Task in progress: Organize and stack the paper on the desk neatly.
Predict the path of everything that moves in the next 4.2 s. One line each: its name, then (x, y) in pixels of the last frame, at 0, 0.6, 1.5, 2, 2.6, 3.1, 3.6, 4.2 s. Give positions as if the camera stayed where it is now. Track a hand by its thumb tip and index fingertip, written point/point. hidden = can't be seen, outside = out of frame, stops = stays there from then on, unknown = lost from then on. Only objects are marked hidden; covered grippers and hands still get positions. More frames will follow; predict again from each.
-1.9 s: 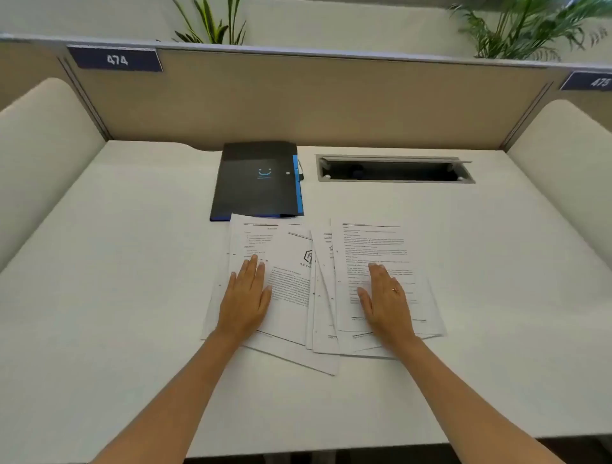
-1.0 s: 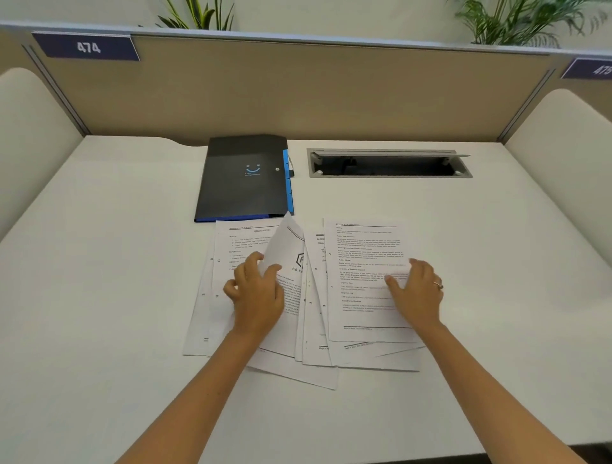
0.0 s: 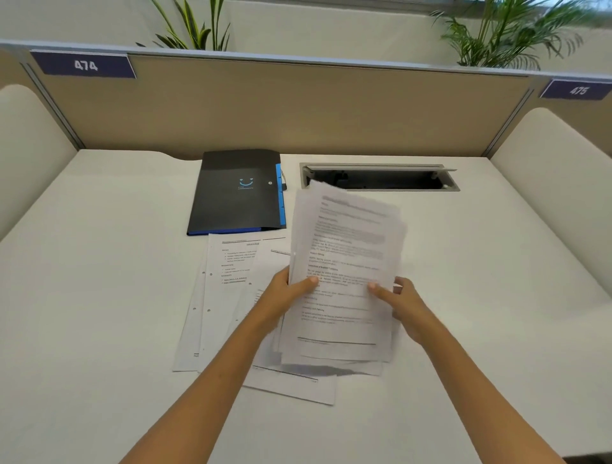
stack of white printed papers: (337, 282) (328, 257) (289, 318) (274, 303) (259, 304) (275, 264) (287, 252) (284, 252)
left hand: (319, 278)/(317, 266) (304, 238)/(301, 221) (266, 292)/(247, 274) (238, 274)/(237, 270) (229, 291)/(224, 289) (242, 254)/(249, 248) (262, 241)/(260, 227) (249, 230)/(249, 221)
right hand: (369, 283)/(374, 277) (351, 268)/(357, 243) (319, 321)/(339, 307) (304, 289)/(319, 264) (285, 294)/(303, 283) (305, 267)/(304, 257) (312, 252)/(317, 238) (309, 260)/(314, 245)

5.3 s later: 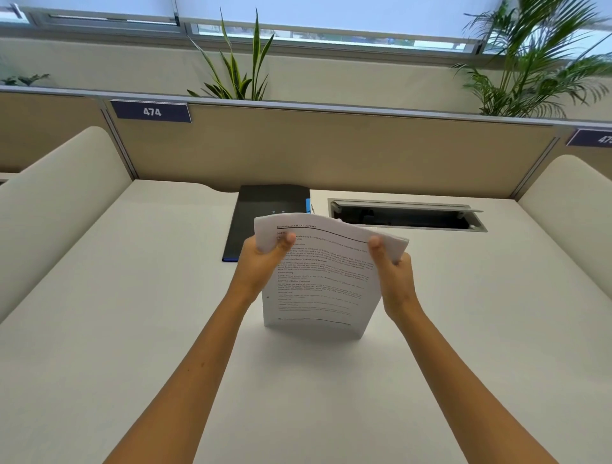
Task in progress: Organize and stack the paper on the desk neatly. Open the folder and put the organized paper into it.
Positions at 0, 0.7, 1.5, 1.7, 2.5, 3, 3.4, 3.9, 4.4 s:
stack of white printed papers: (321, 276) (319, 278) (357, 254) (359, 251) (358, 254) (355, 263) (356, 268) (355, 269) (365, 244)
black and blue expanding folder: (256, 210) (256, 210) (256, 210) (270, 214) (258, 215) (276, 218) (270, 219) (272, 217) (268, 214)
left hand: (294, 232)/(293, 229) (303, 282)/(299, 279) (297, 237)/(285, 228) (310, 234)/(293, 216) (280, 228)/(286, 212) (263, 204)/(273, 209) (258, 195)/(260, 194) (270, 199)/(266, 195) (265, 188)/(264, 191)
right hand: (366, 237)/(355, 247) (340, 279)/(342, 277) (376, 255)/(377, 256) (378, 251)/(380, 252) (377, 254)/(378, 255) (377, 262)/(379, 265) (378, 269)/(379, 269) (376, 271)/(378, 269) (390, 243)/(389, 236)

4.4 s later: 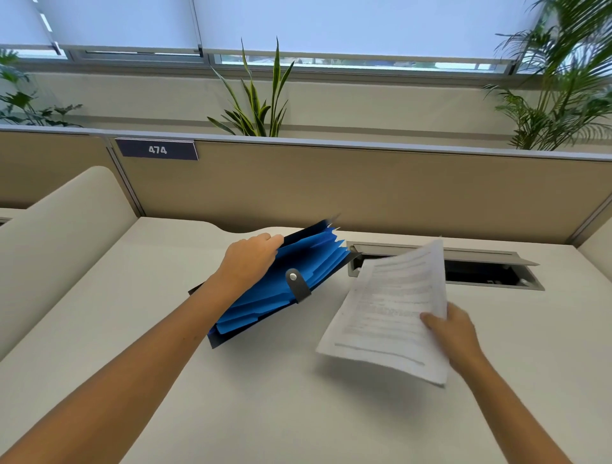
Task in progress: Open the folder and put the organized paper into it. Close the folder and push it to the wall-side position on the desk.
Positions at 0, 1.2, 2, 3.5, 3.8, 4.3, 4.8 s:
stack of white printed papers: (392, 314) (325, 303) (315, 318) (350, 348) hidden hidden hidden
black and blue expanding folder: (272, 283) (274, 321) (310, 335) (307, 347) (300, 345) (311, 339) (310, 338)
left hand: (271, 246)/(269, 249) (297, 266)/(298, 265) (314, 275)/(311, 277) (349, 318)/(346, 300) (360, 344)/(351, 321) (331, 351)/(326, 321) (329, 351)/(324, 322)
right hand: (424, 317)/(423, 305) (370, 288)/(362, 281) (318, 306)/(348, 291) (373, 353)/(387, 344) (378, 350)/(372, 348) (372, 330)/(373, 322) (358, 374)/(354, 339)

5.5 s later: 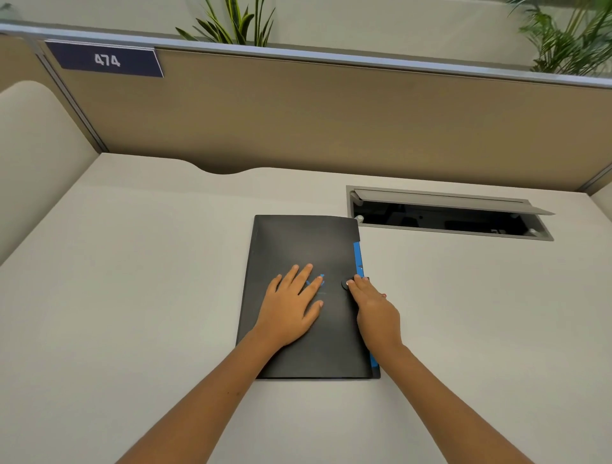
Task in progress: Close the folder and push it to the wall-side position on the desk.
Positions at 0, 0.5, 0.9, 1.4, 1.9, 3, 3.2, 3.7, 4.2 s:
black and blue expanding folder: (306, 293) (304, 298) (296, 291) (290, 235) (294, 221) stops
left hand: (315, 299)/(314, 275) (247, 301)/(238, 285) (233, 285)/(238, 292) (231, 224)/(236, 230) (240, 211)/(240, 216) (249, 334)/(244, 311) (258, 359)/(253, 332) (271, 388)/(255, 351) (275, 389)/(257, 348)
right hand: (359, 304)/(352, 281) (360, 311)/(370, 304) (347, 305)/(359, 289) (334, 246)/(349, 236) (332, 234)/(348, 226) (380, 340)/(385, 321) (388, 367)/(393, 341) (402, 397)/(417, 362) (402, 398)/(418, 361)

